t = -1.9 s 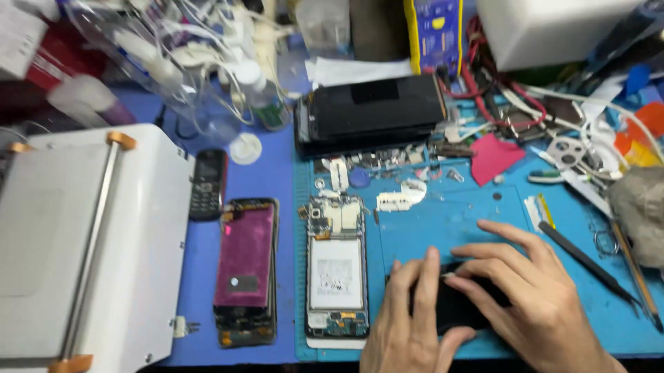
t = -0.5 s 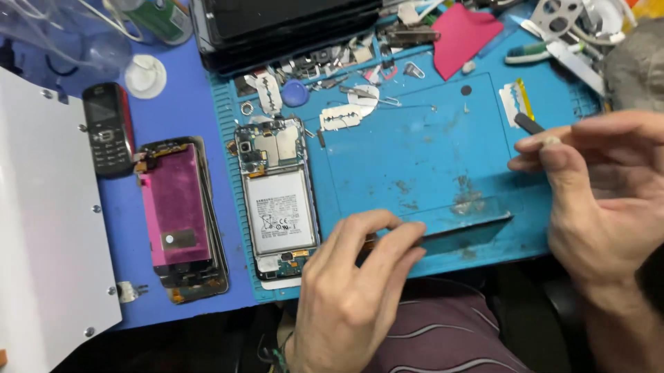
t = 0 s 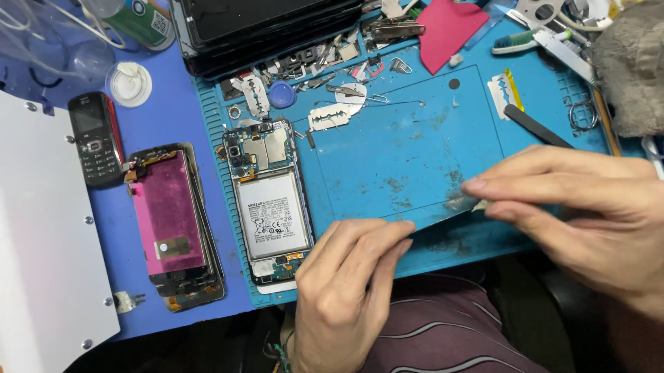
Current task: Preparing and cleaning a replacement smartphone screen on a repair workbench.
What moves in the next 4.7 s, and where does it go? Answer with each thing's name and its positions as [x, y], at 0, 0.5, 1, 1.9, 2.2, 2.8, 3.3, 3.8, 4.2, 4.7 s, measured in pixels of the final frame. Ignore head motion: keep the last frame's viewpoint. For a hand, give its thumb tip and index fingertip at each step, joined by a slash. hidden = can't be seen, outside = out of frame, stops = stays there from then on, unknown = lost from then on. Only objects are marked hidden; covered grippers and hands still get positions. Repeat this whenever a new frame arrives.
black smartphone display panel: [427, 225] [442, 217] [448, 193] [420, 199] [416, 198] [416, 195] [420, 198] [423, 201] [419, 196] [429, 184]
small whitish wad of adhesive: [480, 206] [550, 163] [500, 171] [417, 183] [422, 190] [415, 178] [420, 181] [425, 184] [429, 186] hidden
left hand: [405, 244]/[407, 226] [413, 244]/[410, 216] [424, 201]/[430, 161] [438, 233]/[374, 172] [434, 237]/[373, 172] [430, 227]/[379, 173] [432, 235]/[381, 174] [436, 233]/[381, 172] [428, 221]/[383, 158] [428, 180]/[379, 134]
right hand: [488, 215]/[477, 188] [548, 176]/[552, 151] [525, 160]/[543, 140] [438, 192]/[426, 185] [444, 248]/[429, 195] [435, 224]/[425, 173] [443, 210]/[423, 176] [439, 199]/[420, 171] [455, 226]/[438, 184] [436, 196]/[418, 158]

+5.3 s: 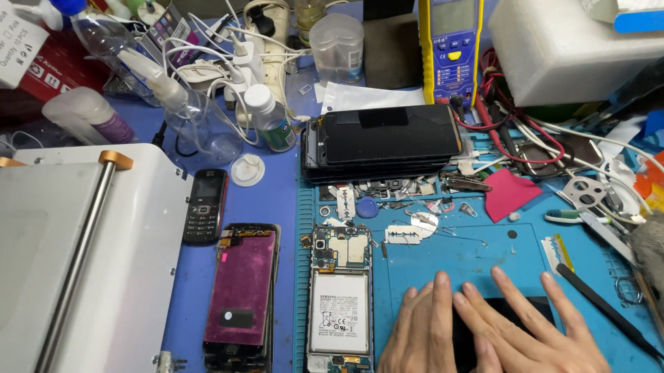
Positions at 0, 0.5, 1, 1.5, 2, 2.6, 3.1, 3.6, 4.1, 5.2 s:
black smartphone display panel: [488, 333] [486, 332] [488, 333] [488, 323] [485, 322] [474, 324] stops
left hand: [484, 335]/[445, 279] [487, 335]/[448, 280] [469, 318]/[450, 284] [492, 352]/[446, 277] [486, 339]/[444, 280] [491, 369]/[436, 282] [474, 355]/[436, 285] [483, 363]/[435, 288] [487, 371]/[438, 293] outside/[436, 289]
right hand: [481, 341]/[461, 302] [485, 349]/[464, 308] [494, 361]/[476, 315] [498, 343]/[476, 312] [484, 342]/[465, 308] [533, 371]/[502, 338] [470, 348]/[458, 300] [483, 349]/[467, 315] [497, 362]/[473, 326] [496, 370]/[472, 330]

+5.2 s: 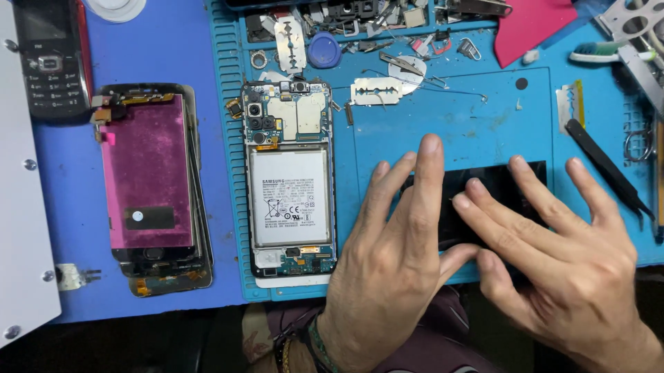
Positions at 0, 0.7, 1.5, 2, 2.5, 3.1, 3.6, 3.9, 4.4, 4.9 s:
black smartphone display panel: [474, 207] [498, 209] [513, 222] [490, 214] [481, 195] [479, 190] [488, 177] [499, 187] [484, 189] [489, 192]
small whitish wad of adhesive: [453, 200] hidden hidden hidden [471, 199] [457, 214] [468, 160] [475, 171] [461, 171] [452, 177]
left hand: [471, 252]/[433, 160] [471, 231]/[448, 146] [526, 272]/[450, 143] [494, 257]/[449, 148] [467, 239]/[445, 144] [473, 245]/[445, 143] [490, 212]/[440, 116] [499, 222]/[441, 118] [462, 220]/[441, 127] [464, 219]/[443, 128]
right hand: [483, 249]/[464, 206] [463, 230]/[462, 172] [480, 237]/[469, 204] [487, 239]/[471, 201] [478, 239]/[461, 210] [472, 234]/[465, 207] [481, 200]/[472, 162] [470, 205]/[466, 182] [467, 207]/[463, 171] [458, 206]/[460, 166]

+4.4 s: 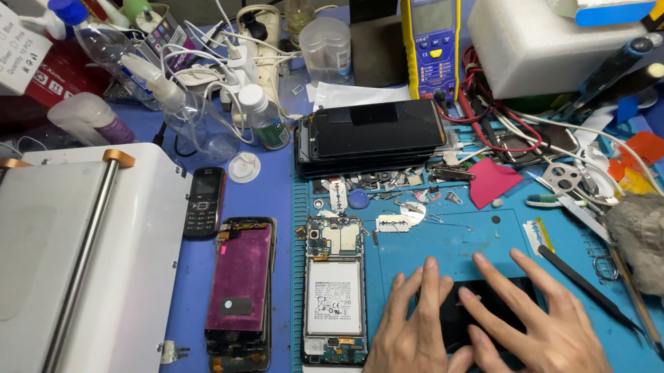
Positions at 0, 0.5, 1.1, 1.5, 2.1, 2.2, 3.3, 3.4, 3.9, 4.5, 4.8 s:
black smartphone display panel: [475, 314] [476, 315] [462, 317] [464, 323] [464, 324] [465, 323] [459, 322] stops
small whitish wad of adhesive: [460, 303] [453, 306] [445, 310] [457, 324] [457, 323] [460, 321] [456, 319] [449, 310] [452, 317] [445, 321] [446, 329]
left hand: [470, 343]/[433, 270] [469, 341]/[433, 270] [462, 359]/[424, 281] [476, 372]/[429, 288] outside/[429, 288] [471, 369]/[430, 288] outside/[426, 287] [469, 367]/[426, 288] [473, 370]/[421, 288] outside/[423, 288] outside/[423, 287]
right hand: [477, 336]/[464, 304] [467, 333]/[459, 299] [467, 345]/[452, 308] [487, 368]/[466, 335] [484, 368]/[468, 332] [476, 367]/[462, 327] [483, 366]/[466, 334] [467, 354]/[458, 320] [500, 365]/[479, 330] [469, 334]/[455, 318] outside/[457, 330]

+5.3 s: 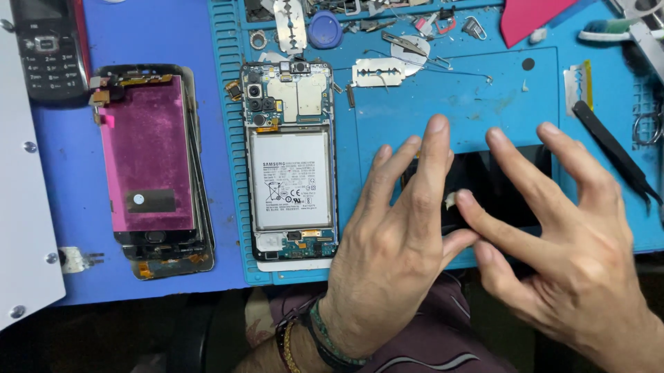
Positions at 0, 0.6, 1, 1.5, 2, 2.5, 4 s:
black smartphone display panel: [478, 190] [480, 192] [480, 193] [483, 193] [480, 193] [491, 191] [513, 194]
small whitish wad of adhesive: [451, 199] [455, 201] [453, 195] [451, 188] [458, 173] [465, 156] [512, 151]
left hand: [473, 238]/[440, 143] [475, 234]/[440, 143] [462, 220]/[441, 141] [459, 226]/[445, 142] [471, 238]/[442, 142] [489, 239]/[454, 136] [506, 237]/[488, 132]
right hand: [480, 244]/[463, 211] [480, 245]/[464, 217] [460, 217]/[454, 178] [456, 229]/[460, 184] [455, 203]/[451, 185] [489, 168]/[473, 149] [517, 184]/[520, 150]

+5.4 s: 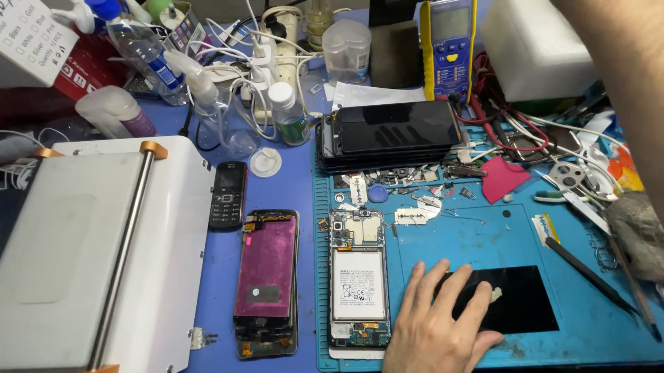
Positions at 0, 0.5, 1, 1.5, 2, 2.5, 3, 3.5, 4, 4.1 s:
black smartphone display panel: [492, 300] [491, 300] [491, 300] [494, 297] [494, 299] [492, 315] [493, 320] [498, 309] [491, 305] [493, 305]
small whitish wad of adhesive: [495, 294] [495, 294] [495, 294] [494, 294] [486, 292] [521, 301] [478, 318] [482, 310] [475, 297] [479, 306]
left hand: [499, 339]/[489, 290] [498, 340]/[487, 290] [500, 341]/[487, 289] [500, 334]/[461, 260] [476, 336]/[449, 278] [474, 340]/[455, 297] [485, 354]/[453, 291] [499, 347]/[458, 287] [482, 345]/[456, 276] [488, 346]/[455, 280]

